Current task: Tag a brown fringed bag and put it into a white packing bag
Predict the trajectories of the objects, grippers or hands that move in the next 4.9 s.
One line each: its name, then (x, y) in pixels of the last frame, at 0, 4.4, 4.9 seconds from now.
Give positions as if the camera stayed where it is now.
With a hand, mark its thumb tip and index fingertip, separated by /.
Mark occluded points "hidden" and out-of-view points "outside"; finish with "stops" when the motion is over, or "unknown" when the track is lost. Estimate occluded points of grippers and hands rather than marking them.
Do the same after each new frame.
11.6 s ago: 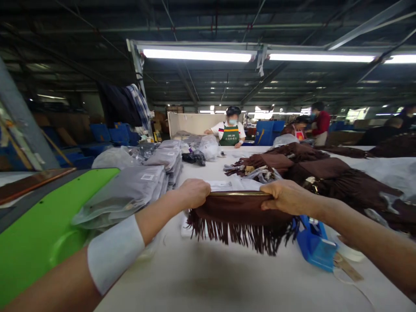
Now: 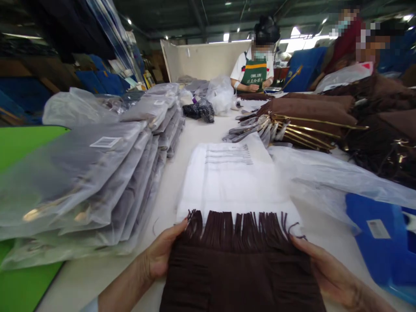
brown fringed bag: (240, 273) outside outside
right hand: (287, 239)/(276, 244) (362, 283)/(344, 277) unknown

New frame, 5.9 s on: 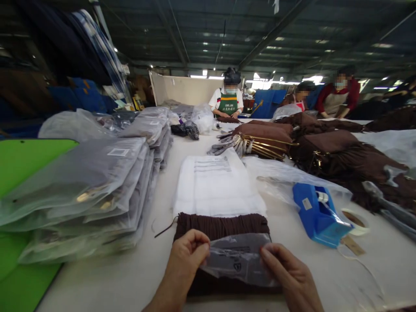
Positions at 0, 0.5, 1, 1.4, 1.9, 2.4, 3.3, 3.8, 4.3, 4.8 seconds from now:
small clear plastic bag: (238, 258) (230, 249) (231, 247) (219, 247) (222, 249) stops
brown paper hang tag: hidden hidden hidden hidden hidden hidden hidden outside outside (205, 247)
left hand: (212, 246)/(210, 247) (202, 229)/(210, 223) (216, 246)/(225, 232) (225, 262)/(231, 238) outside unknown
right hand: (263, 250)/(263, 261) (253, 244)/(252, 238) (252, 245)/(252, 238) (237, 250)/(228, 231) (224, 252)/(220, 231) stops

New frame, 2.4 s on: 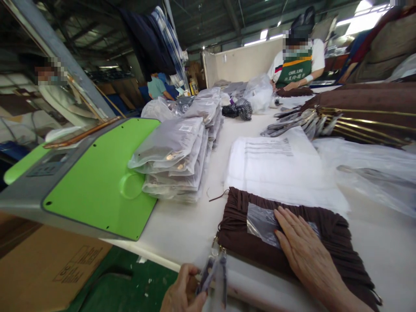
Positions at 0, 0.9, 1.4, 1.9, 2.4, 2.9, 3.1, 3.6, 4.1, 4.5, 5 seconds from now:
brown paper hang tag: hidden hidden (163, 291) (192, 241) (259, 220) (265, 231) (265, 228) (259, 229) stops
plastic-wrapped bag strap: (200, 279) (183, 279) (204, 283) (204, 283) (204, 283) (204, 283) (204, 283) (206, 272) (205, 274) (183, 301) (169, 300)
right hand: (277, 234)/(274, 213) (278, 234)/(274, 212) (279, 237)/(274, 213) (278, 236)/(274, 212) (278, 234)/(274, 212) (282, 237)/(277, 211) (274, 246)/(265, 219) (269, 250)/(259, 224) stops

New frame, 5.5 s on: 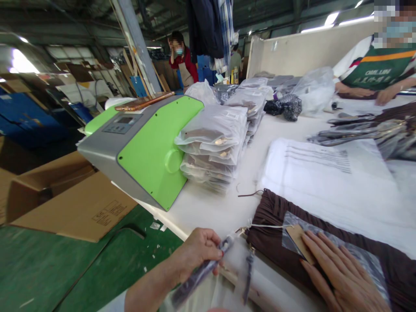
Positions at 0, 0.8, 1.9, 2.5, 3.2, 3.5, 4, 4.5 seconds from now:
plastic-wrapped bag strap: (200, 273) (199, 270) (197, 269) (199, 262) (213, 259) (224, 245) stops
left hand: (223, 256)/(222, 248) (223, 260)/(223, 254) (216, 263)/(214, 261) (217, 259)/(219, 260) (236, 253)/(242, 239) (234, 256)/(247, 249) (234, 259)/(248, 242) (235, 259)/(248, 239)
right hand: (317, 276)/(296, 251) (244, 244)/(233, 244) (249, 236)/(238, 235) (254, 236)/(241, 232) (254, 231)/(246, 232) (243, 224)/(241, 231) (244, 227)/(241, 233) (245, 222)/(242, 232)

